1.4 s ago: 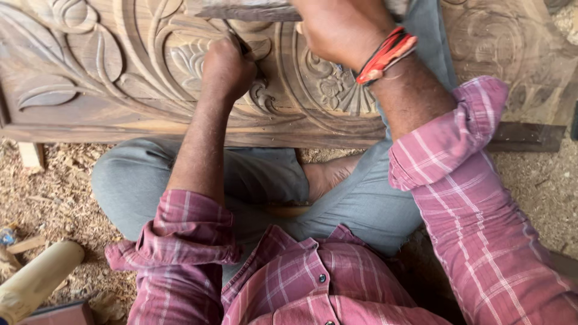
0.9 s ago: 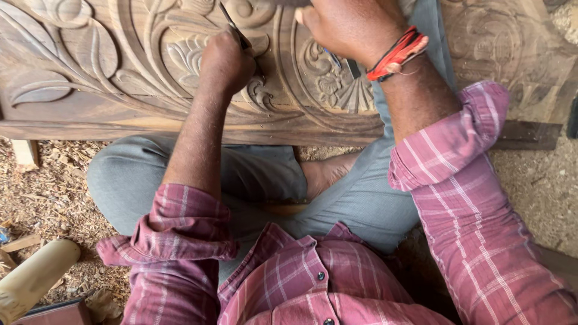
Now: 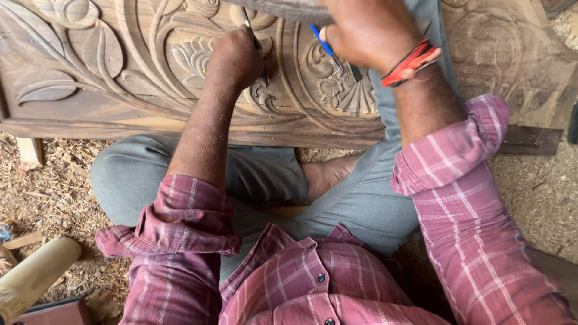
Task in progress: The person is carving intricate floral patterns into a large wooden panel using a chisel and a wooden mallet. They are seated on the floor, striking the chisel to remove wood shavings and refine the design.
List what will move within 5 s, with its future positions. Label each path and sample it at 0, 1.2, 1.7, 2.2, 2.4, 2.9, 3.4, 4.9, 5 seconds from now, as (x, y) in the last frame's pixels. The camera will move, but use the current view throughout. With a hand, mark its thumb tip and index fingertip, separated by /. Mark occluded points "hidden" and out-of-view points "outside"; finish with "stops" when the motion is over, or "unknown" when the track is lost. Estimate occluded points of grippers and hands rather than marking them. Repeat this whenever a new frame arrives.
dark wooden mallet: (303, 9) (336, 18) (319, 29) (352, 31) (337, 36) (357, 38) (339, 48) (397, 70) (395, 68)
thin metal chisel: (255, 43) (264, 43) (271, 42) (278, 37) (277, 40) (279, 42) (283, 45) (293, 51) (294, 49)
left hand: (253, 50)/(240, 50) (268, 54)/(256, 49) (265, 61)/(259, 56) (265, 58)/(261, 50) (264, 53)/(263, 46) (265, 55)/(264, 48) (270, 57)/(271, 49) (285, 60)/(278, 60) (283, 62)/(275, 65)
right hand: (325, 28)/(337, 11) (330, 40)/outside (341, 68)/(339, 4) (339, 55)/outside (345, 72)/(355, 15) (346, 68)/(365, 16) (343, 85)/(358, 34) (381, 88)/(402, 45) (380, 88)/(401, 45)

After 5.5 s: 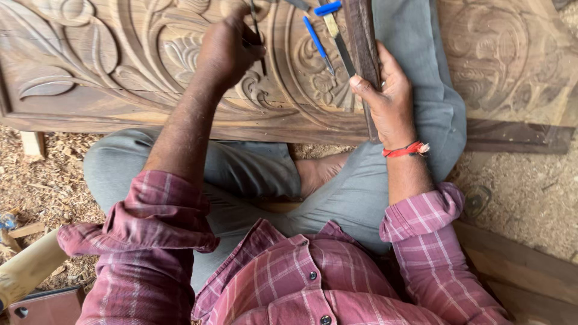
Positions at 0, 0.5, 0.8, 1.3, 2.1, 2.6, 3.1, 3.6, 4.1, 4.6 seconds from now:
dark wooden mallet: (364, 56) (341, 50) (346, 43) (329, 46) (343, 49) (326, 56) (334, 61) (342, 60) (344, 61) (343, 47)
thin metal chisel: (258, 38) (260, 41) (273, 34) (277, 38) (280, 44) (282, 53) (287, 57) (267, 57) (273, 43) (206, 64)
left hand: (259, 49)/(256, 23) (259, 47)/(260, 30) (263, 46)/(262, 41) (263, 48)/(263, 43) (260, 49)/(261, 52) (271, 54)/(267, 55) (275, 61)/(265, 60) (254, 68)/(259, 62) (262, 45)/(255, 51) (217, 71)/(206, 65)
right hand: (352, 79)/(369, 39) (332, 80)/(348, 36) (329, 68)/(354, 20) (331, 77)/(351, 25) (328, 82)/(353, 37) (323, 98)/(352, 55) (321, 105)/(352, 67) (327, 98)/(350, 61) (327, 93)/(344, 64) (328, 83)/(353, 58)

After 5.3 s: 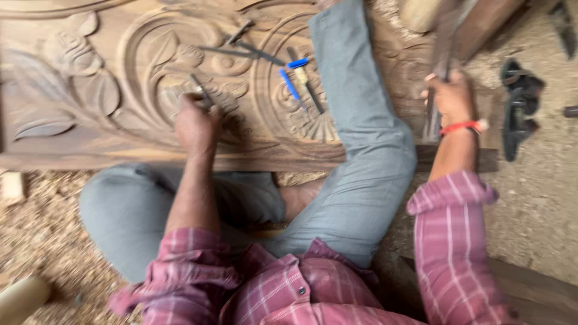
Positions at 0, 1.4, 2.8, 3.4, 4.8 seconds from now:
dark wooden mallet: (443, 63) (396, 88) (396, 88) (394, 85) (316, 162)
thin metal chisel: (204, 95) (200, 95) (226, 103) (236, 105) (262, 153)
left hand: (214, 109)/(194, 100) (209, 107)/(202, 114) (228, 105)/(227, 103) (240, 106)/(234, 101) (268, 155)/(266, 148)
right hand: (426, 72)/(429, 71) (327, 138)/(319, 130) (345, 107)/(347, 90) (403, 100)/(403, 96) (307, 136)/(308, 131)

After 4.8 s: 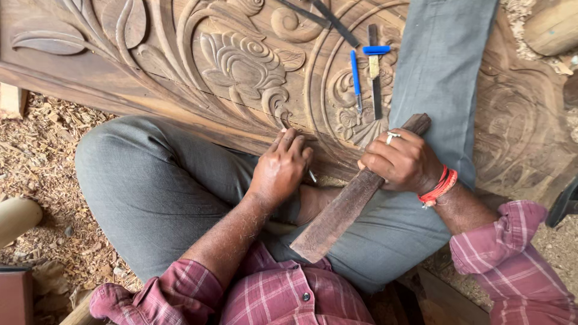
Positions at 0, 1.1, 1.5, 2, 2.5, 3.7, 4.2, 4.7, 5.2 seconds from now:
dark wooden mallet: (359, 190) (354, 184) (354, 170) (351, 174) (351, 191) (350, 172) (347, 179) (348, 191) (345, 189)
left hand: (304, 158)/(304, 149) (308, 158)/(304, 150) (305, 160)/(303, 149) (303, 158)/(303, 150) (303, 160)/(300, 155) (299, 159)/(296, 153) (296, 160)/(294, 155) stops
right hand: (364, 162)/(368, 159) (357, 154)/(365, 152) (361, 151)/(368, 152) (359, 152)/(368, 155) (358, 162)/(362, 160) (360, 160)/(369, 158) (359, 157)/(367, 159) (352, 161)/(362, 162) (351, 162)/(364, 163)

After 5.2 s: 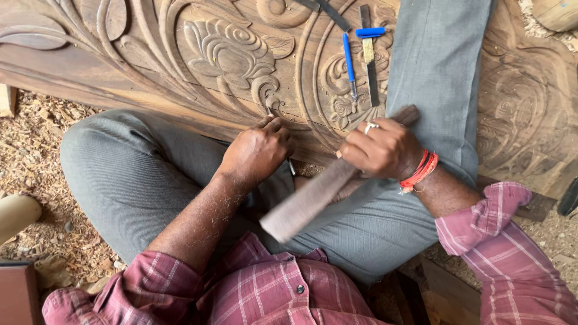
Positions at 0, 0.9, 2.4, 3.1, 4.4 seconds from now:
dark wooden mallet: (338, 176) (339, 176) (329, 162) (311, 186) (398, 95)
thin metal chisel: (283, 143) (281, 142) (271, 137) (264, 136) (245, 9)
left hand: (283, 150)/(281, 145) (276, 151)/(276, 149) (264, 146)/(261, 143) (257, 144)/(260, 142) (263, 22)/(258, 14)
right hand: (342, 147)/(355, 148) (343, 144)/(354, 145) (337, 146)/(349, 149) (332, 165)/(331, 158) (358, 140)/(367, 129)

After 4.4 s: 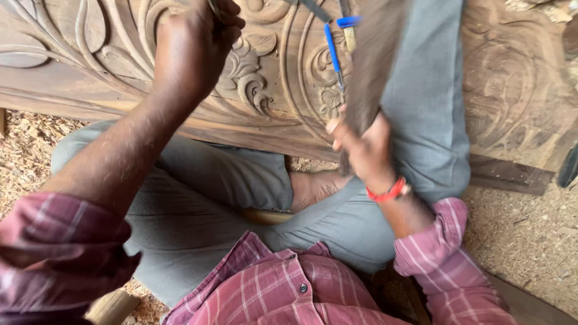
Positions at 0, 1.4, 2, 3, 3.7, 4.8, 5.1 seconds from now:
dark wooden mallet: (368, 77) (344, 86) (344, 51) (348, 51) (343, 42) (308, 36) (322, 71)
thin metal chisel: (217, 11) (265, 61) (268, 58) (265, 58) (260, 52) (236, 59) (228, 103)
left hand: (236, 22)/(230, 15) (263, 62)/(277, 43) (264, 59)/(266, 52) (250, 57)/(253, 51) (252, 68)/(251, 60) (236, 66)/(235, 67) (240, 100)/(236, 99)
right hand: (338, 124)/(345, 113) (327, 117)/(342, 66) (333, 80)/(346, 16) (333, 72)/(344, 17) (317, 58)/(324, 25) (314, 56)/(318, 24) (327, 107)/(332, 45)

